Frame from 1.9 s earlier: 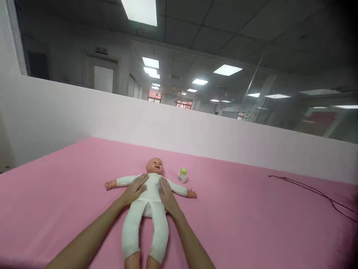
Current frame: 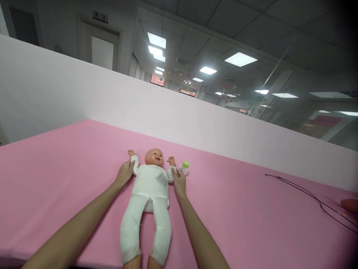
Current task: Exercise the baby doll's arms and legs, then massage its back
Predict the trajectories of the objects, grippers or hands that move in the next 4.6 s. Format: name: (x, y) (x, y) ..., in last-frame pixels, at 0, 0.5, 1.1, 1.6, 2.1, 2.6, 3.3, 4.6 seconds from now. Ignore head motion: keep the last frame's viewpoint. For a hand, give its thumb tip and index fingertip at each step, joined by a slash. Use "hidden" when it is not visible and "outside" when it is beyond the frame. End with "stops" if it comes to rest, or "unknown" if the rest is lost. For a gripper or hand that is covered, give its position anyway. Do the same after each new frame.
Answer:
left hand: (135, 161)/(135, 169) (137, 169)/(139, 165) (139, 163)/(135, 171) (133, 178)/(133, 178) (140, 162)/(137, 170) (136, 175)/(138, 170) (135, 174)/(136, 172) (136, 166)/(134, 161)
right hand: (172, 168)/(171, 172) (172, 177)/(171, 173) (171, 172)/(169, 175) (172, 186)/(171, 186) (170, 173)/(169, 177) (171, 183)/(170, 179) (170, 183)/(170, 179) (173, 178)/(173, 172)

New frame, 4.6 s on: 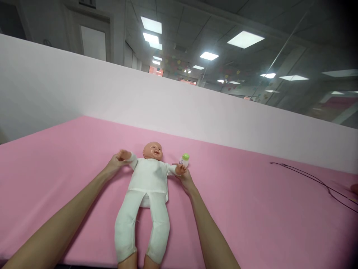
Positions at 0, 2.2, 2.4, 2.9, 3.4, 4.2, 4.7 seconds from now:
left hand: (132, 160)/(131, 156) (176, 149)/(188, 158) (156, 148)/(171, 150) (154, 154)/(163, 153) (150, 166)/(145, 160) (145, 164)/(140, 171) (146, 164)/(147, 162)
right hand: (172, 171)/(172, 164) (176, 167)/(178, 154) (150, 187)/(159, 160) (153, 177)/(157, 159) (156, 173)/(159, 163) (159, 174)/(155, 173) (157, 173)/(158, 165)

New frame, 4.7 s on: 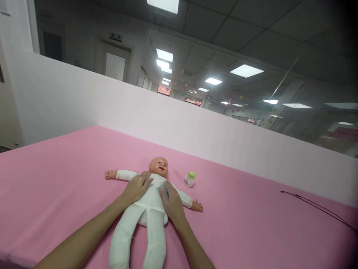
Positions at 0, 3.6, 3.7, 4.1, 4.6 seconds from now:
right hand: (162, 190)/(163, 181) (183, 181)/(181, 178) (182, 181)/(181, 177) (163, 203)/(164, 193) (175, 187)/(176, 180)

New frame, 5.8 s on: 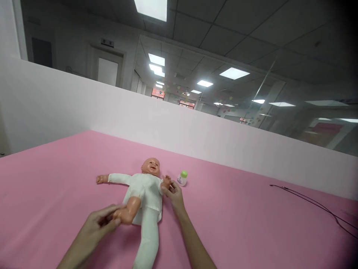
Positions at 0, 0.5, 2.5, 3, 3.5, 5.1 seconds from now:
left hand: (122, 219)/(127, 213) (128, 195)/(131, 190) (113, 236)/(117, 225) (135, 196)/(136, 192) (111, 238)/(117, 232) (117, 196)/(117, 193)
right hand: (162, 188)/(164, 183) (154, 203)/(154, 194) (167, 184)/(167, 180) (153, 201)/(156, 191) (159, 191)/(162, 186) (185, 182)/(187, 186)

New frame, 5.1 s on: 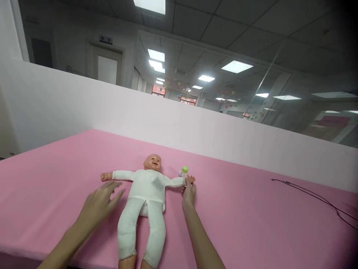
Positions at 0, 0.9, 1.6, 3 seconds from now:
left hand: (122, 190)/(122, 187) (123, 173)/(110, 179) (120, 164)/(117, 165) (138, 168)/(137, 169)
right hand: (186, 177)/(188, 181) (187, 179)/(192, 179) (168, 219)/(165, 213) (146, 218)/(142, 220)

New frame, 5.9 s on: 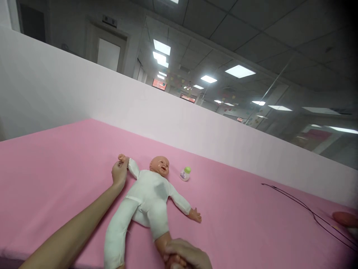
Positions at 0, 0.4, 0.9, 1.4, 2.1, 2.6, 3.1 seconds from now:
right hand: (169, 258)/(162, 254) (163, 209)/(157, 206) (156, 212)/(151, 211) unknown

